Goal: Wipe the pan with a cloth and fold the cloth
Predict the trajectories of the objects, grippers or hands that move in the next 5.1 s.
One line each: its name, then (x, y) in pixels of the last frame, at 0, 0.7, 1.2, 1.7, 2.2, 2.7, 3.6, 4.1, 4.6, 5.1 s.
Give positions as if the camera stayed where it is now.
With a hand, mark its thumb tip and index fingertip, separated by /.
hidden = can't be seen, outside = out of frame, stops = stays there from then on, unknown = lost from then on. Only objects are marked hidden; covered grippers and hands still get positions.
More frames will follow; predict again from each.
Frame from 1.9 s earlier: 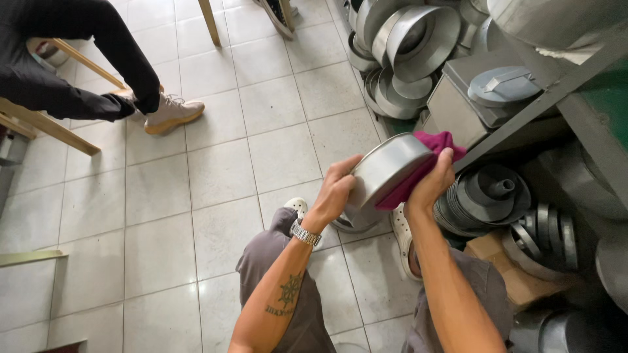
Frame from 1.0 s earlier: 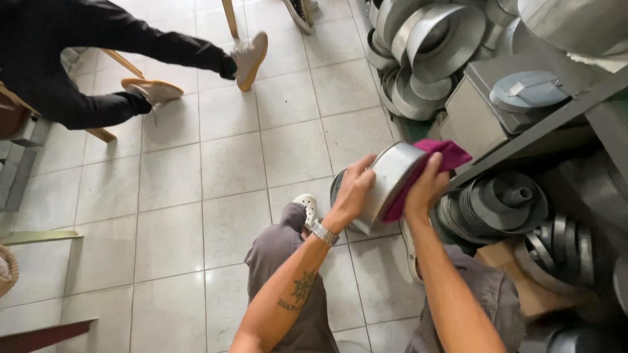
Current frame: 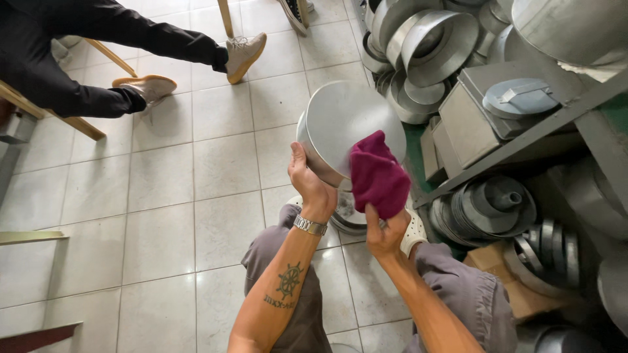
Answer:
round metal pan: (350, 132) (375, 205) (392, 180) (385, 183) (383, 178) (373, 158) (394, 160) (392, 152) (410, 164) (401, 163)
magenta cloth: (378, 176) (395, 168) (449, 176) (446, 197) (369, 209) (445, 170) (409, 185) (402, 191) (417, 194) (403, 197)
left hand: (296, 146)/(312, 143) (375, 173)/(384, 191) (338, 156)/(344, 168) (325, 132)/(333, 139) (376, 164)/(366, 137) (350, 144)/(340, 115) (398, 170)/(384, 136) (391, 169)/(374, 130) (413, 196)/(394, 142) (405, 187)/(389, 140)
right hand: (373, 209)/(371, 212) (399, 187)/(394, 186) (460, 163)/(450, 178) (444, 176)/(441, 177) (369, 201)/(372, 207) (427, 183)/(437, 183) (420, 167)/(418, 157) (437, 161)/(412, 157) (432, 169)/(428, 166) (408, 172)/(406, 169)

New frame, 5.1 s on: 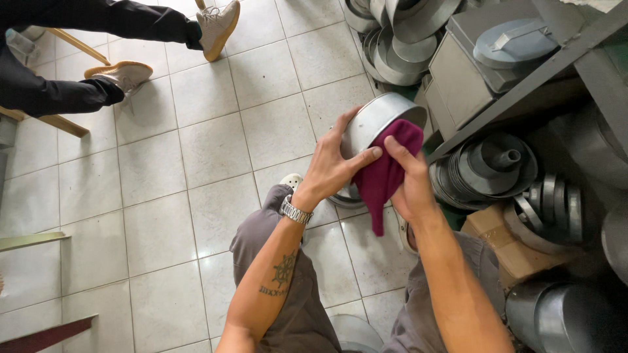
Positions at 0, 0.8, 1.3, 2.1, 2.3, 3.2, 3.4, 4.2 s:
round metal pan: (381, 132) (380, 132) (388, 147) (384, 146) (387, 132) (373, 155) (372, 150) (367, 143)
magenta cloth: (387, 169) (382, 171) (400, 169) (396, 172) (382, 164) (434, 152) (409, 132) (371, 168)
left hand: (385, 159)/(366, 108) (382, 162)/(366, 122) (391, 180)/(381, 126) (385, 175)/(371, 127) (375, 162)/(361, 121) (344, 131)/(339, 106) (338, 125)/(338, 108) (347, 160)/(343, 106)
right hand: (389, 141)/(388, 138) (405, 129)/(396, 133) (436, 125)/(426, 130) (425, 125)/(411, 129) (385, 130)/(385, 134) (476, 127)/(470, 139) (409, 160)/(410, 187) (370, 180)/(377, 177)

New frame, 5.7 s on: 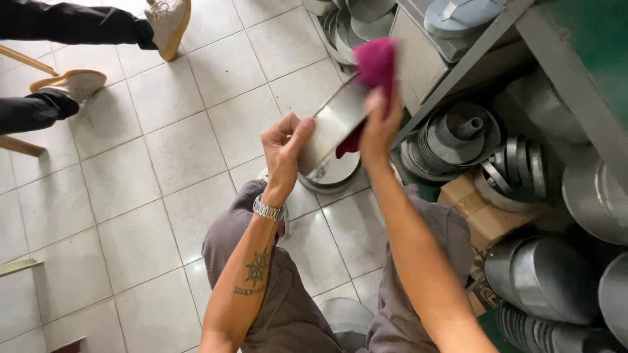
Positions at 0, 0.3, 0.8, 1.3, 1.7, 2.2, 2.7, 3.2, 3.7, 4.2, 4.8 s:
round metal pan: (336, 125) (345, 130) (322, 147) (319, 168) (336, 134) (342, 129) (313, 170) (330, 114) (333, 147) (322, 138) (347, 93)
magenta cloth: (376, 78) (390, 108) (336, 112) (325, 113) (375, 116) (381, 81) (326, 116) (362, 125) (348, 102) (388, 128) (347, 136)
left hand: (309, 124)/(309, 145) (309, 141)/(326, 132) (317, 126)/(320, 149) (315, 133)/(329, 139) (312, 149)/(329, 139) (317, 130)/(313, 155) (318, 124)/(323, 143) (288, 124)/(297, 148) (317, 138)/(323, 162) (264, 104)/(271, 129) (311, 110)/(305, 83)
right hand: (381, 95)/(388, 82) (394, 75)/(400, 93) (363, 112)/(347, 92) (326, 128)/(325, 123) (384, 87)/(374, 88) (385, 93)/(372, 94) (330, 140)/(324, 130) (356, 117)/(371, 120) (368, 97)/(347, 79) (377, 79)/(349, 83) (334, 133)/(341, 135)

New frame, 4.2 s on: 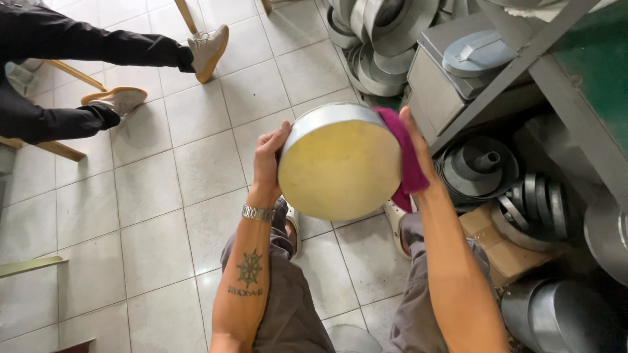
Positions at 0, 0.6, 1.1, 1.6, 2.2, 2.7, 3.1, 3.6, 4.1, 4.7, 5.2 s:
round metal pan: (341, 163) (367, 124) (368, 152) (340, 154) (362, 158) (339, 162) (343, 134) (334, 124) (326, 132) (321, 138) (346, 129)
magenta cloth: (404, 157) (364, 162) (342, 176) (371, 150) (369, 129) (354, 145) (348, 187) (339, 164) (349, 165) (392, 145) (328, 177)
left hand: (290, 128)/(294, 151) (332, 136)/(328, 112) (358, 155)/(338, 109) (316, 131)/(306, 113) (332, 131)/(324, 112) (333, 151)/(318, 120) (339, 146)/(315, 114) (318, 132)/(284, 104) (288, 111)/(283, 96) (288, 124)/(280, 99) (319, 137)/(311, 108)
right hand: (396, 113)/(369, 114) (352, 158)/(359, 161) (339, 178)/(335, 180) (399, 147)/(394, 132) (360, 162)/(357, 153) (357, 180)/(352, 176) (340, 190)/(329, 181) (347, 196)/(344, 190) (356, 194)/(361, 195) (395, 154)/(406, 143) (336, 208)/(341, 209)

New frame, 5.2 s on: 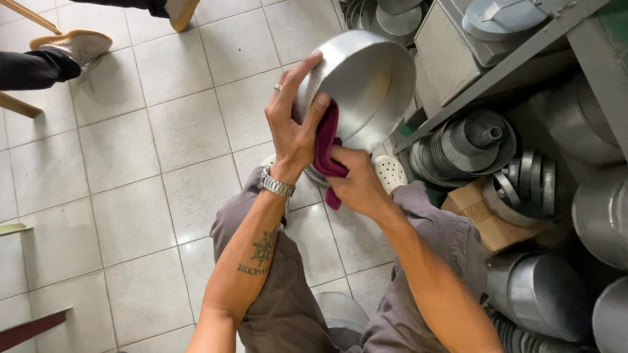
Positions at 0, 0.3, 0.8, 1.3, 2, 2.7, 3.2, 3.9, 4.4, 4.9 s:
round metal pan: (355, 93) (342, 88) (357, 118) (362, 117) (352, 120) (339, 99) (327, 128) (344, 115) (356, 106) (322, 96)
magenta cloth: (328, 147) (339, 139) (428, 110) (347, 125) (358, 136) (325, 153) (363, 139) (357, 131) (348, 141) (342, 131)
left hand: (327, 100)/(317, 65) (316, 86)/(307, 50) (326, 85)/(327, 63) (323, 86)/(329, 66) (349, 111)/(341, 80) (307, 80)/(298, 57) (345, 125)/(327, 138) (372, 143)/(355, 133) (343, 133)/(333, 142) (318, 121)/(314, 127)
right hand: (335, 181)/(341, 183) (357, 175)/(330, 158) (440, 128)/(450, 114) (335, 165)/(322, 150) (364, 160)/(368, 148) (337, 176)/(335, 170) (367, 140)/(368, 128) (353, 150)/(365, 138) (368, 135)/(373, 123) (356, 158)/(357, 127)

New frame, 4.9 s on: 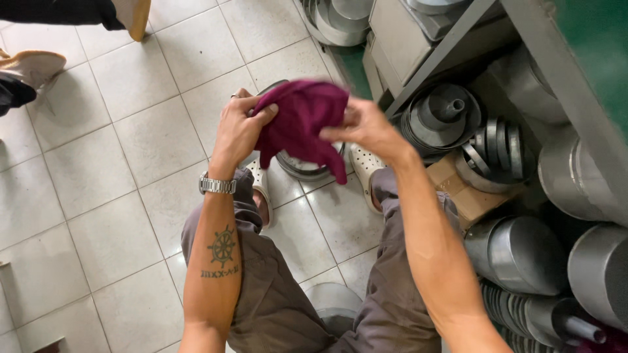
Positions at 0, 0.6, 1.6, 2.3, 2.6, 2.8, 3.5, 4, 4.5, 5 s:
round metal pan: (278, 91) (269, 92) (299, 80) (295, 78) (288, 169) (285, 170) (277, 63) (283, 74) (260, 91) (300, 148)
magenta cloth: (302, 125) (334, 125) (312, 129) (307, 130) (323, 125) (328, 122) (322, 145) (308, 128) (345, 125) (374, 101)
left hand: (278, 118)/(276, 124) (270, 93)/(280, 116) (310, 106)/(302, 114) (301, 108)/(297, 116) (300, 124)/(305, 127) (302, 131)/(300, 130) (280, 123)/(281, 111) (278, 111)/(279, 102) (267, 104)/(263, 87) (295, 131)/(299, 136)
right hand: (317, 150)/(315, 118) (339, 135)/(327, 117) (328, 143)/(327, 128) (304, 142)/(308, 103) (326, 133)/(331, 96) (337, 130)/(342, 95) (360, 134)/(347, 146) (345, 128)/(347, 99) (365, 116)/(361, 96) (377, 102)/(390, 92)

